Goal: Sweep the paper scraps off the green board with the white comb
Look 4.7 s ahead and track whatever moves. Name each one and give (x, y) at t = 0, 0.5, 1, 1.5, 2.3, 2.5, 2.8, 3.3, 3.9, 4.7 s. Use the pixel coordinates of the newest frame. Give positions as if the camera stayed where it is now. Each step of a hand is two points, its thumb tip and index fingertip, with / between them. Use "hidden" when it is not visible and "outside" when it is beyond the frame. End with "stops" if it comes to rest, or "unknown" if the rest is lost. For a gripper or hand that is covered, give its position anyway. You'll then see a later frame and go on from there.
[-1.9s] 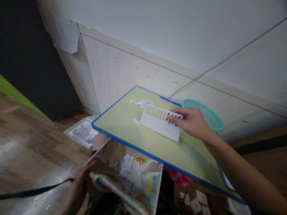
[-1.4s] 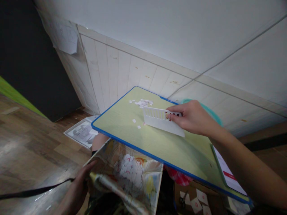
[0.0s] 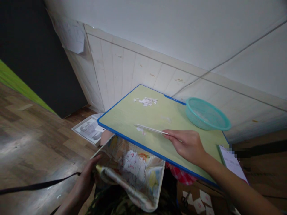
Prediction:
white slotted plastic comb: (155, 131) (156, 145) (180, 115) (163, 108) (155, 103) (153, 101) (153, 102) (158, 102) (153, 104) (153, 103)
left hand: (101, 154)/(105, 154) (102, 154)/(106, 155) (101, 157)/(103, 155) (99, 157)/(101, 155) (95, 157)/(100, 154) unknown
right hand: (168, 136)/(160, 134) (172, 149)/(164, 148) (189, 118)/(186, 115) (169, 105)/(166, 104) (161, 100)/(158, 98) (159, 99)/(156, 98) (161, 100)/(158, 98) (165, 100)/(163, 97) (161, 101)/(159, 99) (160, 100)/(158, 99)

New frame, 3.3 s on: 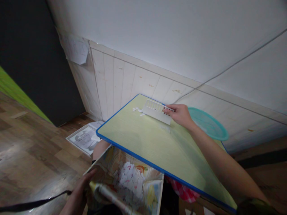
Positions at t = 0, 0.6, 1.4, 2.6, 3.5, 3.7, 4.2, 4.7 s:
white slotted plastic comb: (158, 112) (153, 114) (153, 114) (155, 115) (155, 117) (153, 112) (159, 118) (156, 122)
right hand: (165, 111)/(163, 108) (161, 111)/(158, 110) (160, 111)/(158, 110) (163, 113)/(160, 111) (161, 113)/(158, 113) (159, 109)/(157, 108) (166, 114)/(163, 113) (164, 119)/(161, 117)

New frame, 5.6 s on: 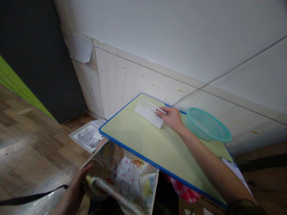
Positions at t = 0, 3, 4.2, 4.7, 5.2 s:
white slotted plastic comb: (150, 113) (169, 112) (163, 112) (166, 114) (165, 115)
patterned fabric box: (122, 179) hidden (129, 183) stops
right hand: (158, 113)/(155, 111) (176, 111)/(173, 108) (169, 109)/(166, 108) (171, 109)/(169, 107) (170, 110)/(169, 109)

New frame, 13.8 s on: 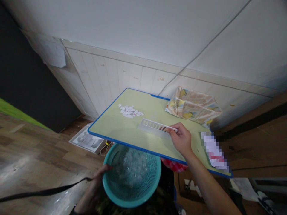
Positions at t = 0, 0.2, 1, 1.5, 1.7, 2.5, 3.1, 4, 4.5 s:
white slotted plastic comb: (157, 128) (156, 130) (160, 141) (160, 145) (157, 136) (176, 125) (166, 131) (162, 127) (162, 127)
right hand: (166, 128)/(168, 130) (165, 131)/(166, 132) (169, 142)/(171, 143) (170, 145)/(172, 146) (166, 140)/(167, 140) (182, 126)/(186, 128) (175, 132)/(179, 133) (169, 129)/(172, 131) (170, 128)/(174, 130)

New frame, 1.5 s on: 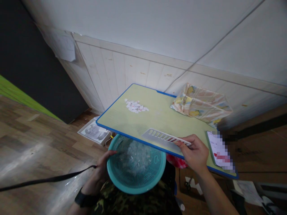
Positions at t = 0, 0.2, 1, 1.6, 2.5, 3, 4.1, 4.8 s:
white slotted plastic comb: (165, 140) (163, 130) (182, 121) (171, 127) (168, 122) (168, 123) (166, 131) (166, 129)
right hand: (175, 140)/(177, 142) (171, 135)/(172, 135) (188, 123)/(193, 125) (180, 128)/(185, 130) (174, 125)/(177, 127) (176, 124)/(179, 126) (175, 132)/(179, 134) (173, 131)/(176, 132)

